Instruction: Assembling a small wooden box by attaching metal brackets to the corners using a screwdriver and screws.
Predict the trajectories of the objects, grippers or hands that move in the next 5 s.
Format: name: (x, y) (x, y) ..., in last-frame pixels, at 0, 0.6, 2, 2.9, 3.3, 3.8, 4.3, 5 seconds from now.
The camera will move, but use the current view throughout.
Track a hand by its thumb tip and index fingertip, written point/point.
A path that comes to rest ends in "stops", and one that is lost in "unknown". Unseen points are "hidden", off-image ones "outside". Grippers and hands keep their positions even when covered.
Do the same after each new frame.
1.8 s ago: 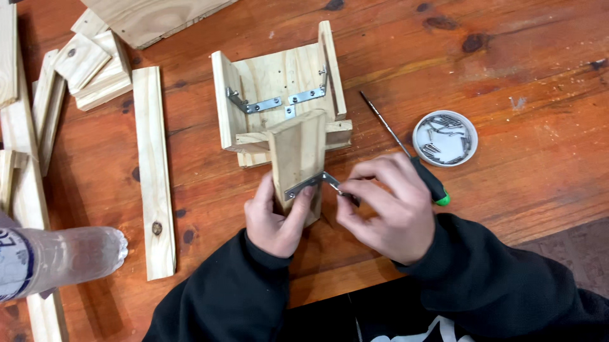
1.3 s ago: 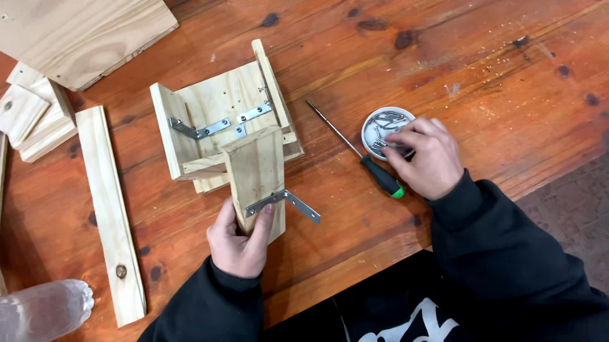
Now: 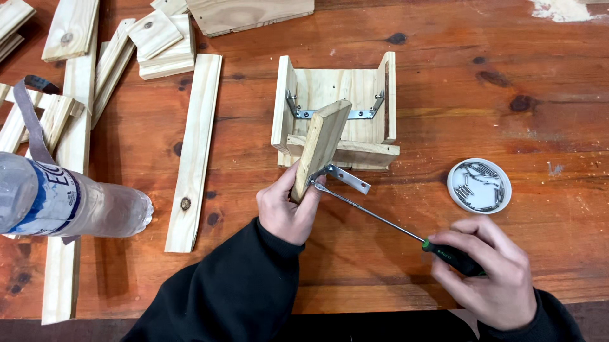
screwdriver with black and green handle: (411, 236) (414, 238) (416, 242) (423, 237) (423, 234) (425, 239) (424, 236) (419, 238)
right hand: (436, 252)/(432, 238) (438, 252)/(435, 241) (431, 262)/(442, 238) (437, 252)/(448, 234) (444, 248)/(453, 235) (445, 258)/(444, 234) stops

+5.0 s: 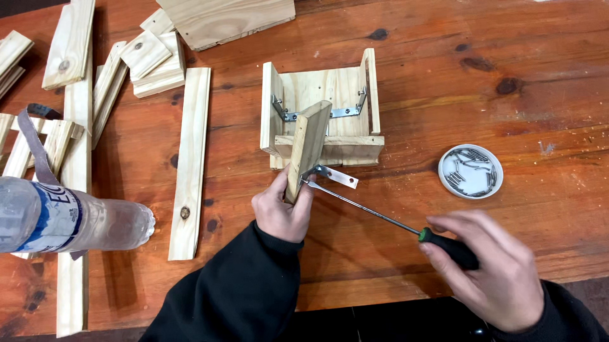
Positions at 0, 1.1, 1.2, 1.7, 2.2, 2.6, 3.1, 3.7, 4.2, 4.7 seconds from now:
screwdriver with black and green handle: (403, 226) (403, 232) (406, 232) (411, 234) (445, 187) (423, 181) (430, 188) stops
short pine board with screw holes: (308, 150) (309, 153) (309, 153) (312, 155) (338, 172) (346, 173) (351, 175) (337, 166) (373, 190) (401, 201)
metal L-bracket: (321, 170) (321, 170) (321, 170) (323, 173) (350, 190) (353, 191) (353, 189) (347, 187) (383, 211) (496, 201)
small silver screw: (304, 181) (307, 184) (306, 184) (309, 186) (325, 203) (331, 204) (341, 206) (381, 209) hidden hidden
left hand: (309, 178)/(304, 163) (304, 184)/(306, 166) (310, 181)/(302, 161) (312, 182)/(305, 161) (332, 199)/(330, 183) (338, 199)/(334, 181) (341, 199)/(339, 178) (329, 195)/(325, 174) (369, 210)/(367, 195) (393, 207)/(389, 184)
right hand: (425, 246)/(431, 222) (431, 252)/(424, 230) (423, 256)/(431, 232) (430, 249)/(437, 230) (454, 208)/(458, 199) (423, 198)/(433, 181) (345, 207)/(343, 209) (383, 204)/(384, 210) (456, 187)/(466, 181) (500, 215)/(496, 197)

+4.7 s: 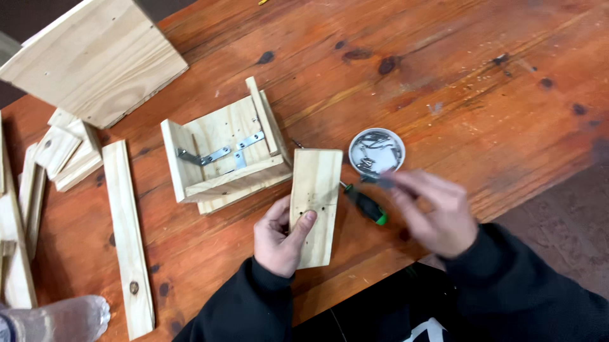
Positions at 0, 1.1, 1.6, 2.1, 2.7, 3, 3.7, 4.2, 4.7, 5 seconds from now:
screwdriver with black and green handle: (345, 187) (345, 187) (345, 187) (345, 187) (345, 187) (345, 187) (348, 186) (350, 186) (360, 175) (346, 159)
short pine board with screw holes: (314, 207) (326, 200) (390, 154) (462, 112) (452, 122) (453, 122) (465, 124) stops
metal L-bracket: (383, 181) (418, 143) stops
partly assembled wooden box: (226, 150) (226, 150) (226, 150) (226, 150) (226, 150) (226, 150) (230, 144) (230, 149) (233, 180) (229, 186)
left hand: (312, 213)/(306, 192) (318, 206)/(310, 187) (400, 187)/(378, 158) (419, 184)/(402, 183) (404, 175)/(393, 180) (410, 181)/(390, 185) (286, 184)/(248, 150) (284, 188)/(248, 182) (234, 238)/(219, 222) (212, 248)/(208, 222)
right hand: (392, 191)/(382, 176) (368, 216)/(366, 183) (396, 213)/(423, 154) (464, 155)/(496, 113) (457, 161)/(476, 122) (459, 158)/(481, 122) (363, 215)/(366, 200) (368, 215)/(363, 186) (375, 203)/(372, 178) (348, 182)/(355, 179)

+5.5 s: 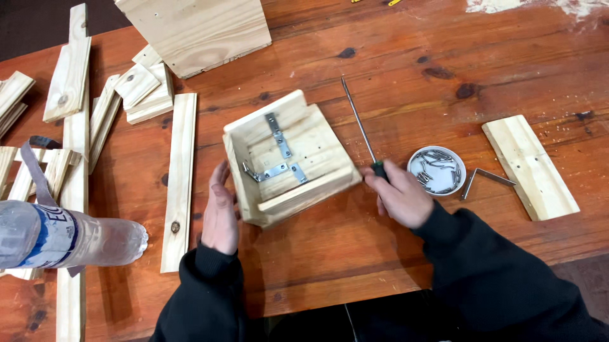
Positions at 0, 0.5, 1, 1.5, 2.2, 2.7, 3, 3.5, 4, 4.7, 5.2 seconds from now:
screwdriver with black and green handle: (373, 158) (371, 224) (419, 177) (418, 187) (419, 185) (394, 134) (396, 143) (389, 144) (382, 132) (371, 128) (365, 135)
partly assembled wooden box: (287, 158) (311, 173) (333, 171) (333, 171) (331, 175) (349, 186) (353, 190) stops
left hand: (213, 180)/(222, 158) (217, 139)/(259, 132) (225, 118)/(264, 119) (230, 162)/(251, 152) (290, 153)/(277, 134) (310, 178)/(291, 147) (318, 182)/(297, 150) (303, 171)/(292, 148) (349, 145)/(358, 131) (383, 155)/(374, 131) (372, 151)/(361, 136)
right hand: (367, 175)/(370, 186) (374, 252)/(378, 259) (421, 206)/(416, 213) (420, 207)/(421, 219) (438, 200)/(442, 185) (388, 122)/(422, 83) (375, 134)/(414, 99) (363, 141)/(405, 105) (357, 122)/(397, 85) (368, 113)/(370, 86) (370, 121)/(361, 101)

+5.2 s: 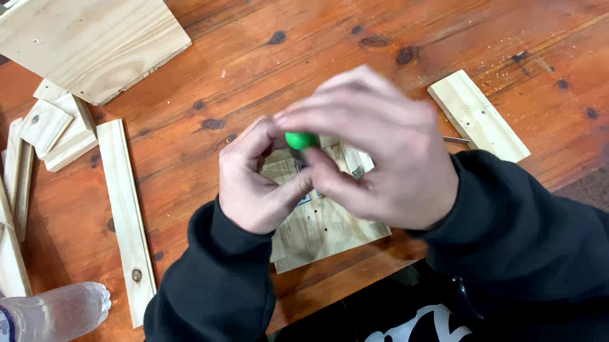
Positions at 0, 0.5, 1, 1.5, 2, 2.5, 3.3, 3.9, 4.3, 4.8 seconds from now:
screwdriver with black and green handle: (304, 150) (294, 158) (289, 150) (295, 140) (294, 140) (317, 155) (410, 168) (383, 176) stops
small silver screw: (320, 193) (320, 193) (320, 193) (320, 193) (320, 193) hidden hidden (342, 203) (368, 220) (402, 160)
left hand: (319, 161)/(303, 149) (312, 170)/(300, 140) (306, 163)/(296, 150) (308, 159)/(290, 124) (304, 154)/(295, 138) (323, 186)/(306, 172) (306, 189)/(310, 196) (345, 202)/(344, 200) (368, 221)/(369, 216) (325, 192)/(325, 182)
right hand: (301, 143)/(283, 125) (278, 154)/(268, 140) (277, 153)/(271, 119) (296, 130)/(278, 104) (301, 129)/(271, 95) (322, 154)/(295, 124) (430, 196)/(461, 199) (403, 203)/(406, 197) (374, 221)/(380, 217) (407, 159)/(410, 160)

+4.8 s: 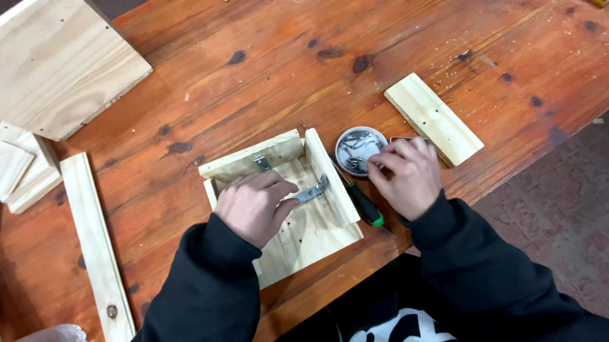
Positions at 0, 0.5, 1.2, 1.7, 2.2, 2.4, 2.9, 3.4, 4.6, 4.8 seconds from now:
screwdriver with black and green handle: (346, 181) (347, 182) (386, 137) (317, 172) (315, 171) (314, 169) (299, 174) (291, 174) (300, 181) (295, 178)
left hand: (293, 202)/(293, 192) (297, 210)/(293, 210) (301, 210)/(292, 210) (298, 210)/(283, 217) stops
right hand: (370, 161)/(373, 161) (361, 211)/(362, 191) (443, 139)/(531, 87) (320, 169)/(342, 133) (310, 172)/(332, 134) (298, 175)/(335, 134) (328, 165)/(304, 142) (296, 165)/(286, 137) (292, 184)/(297, 153) (320, 158)/(295, 139)

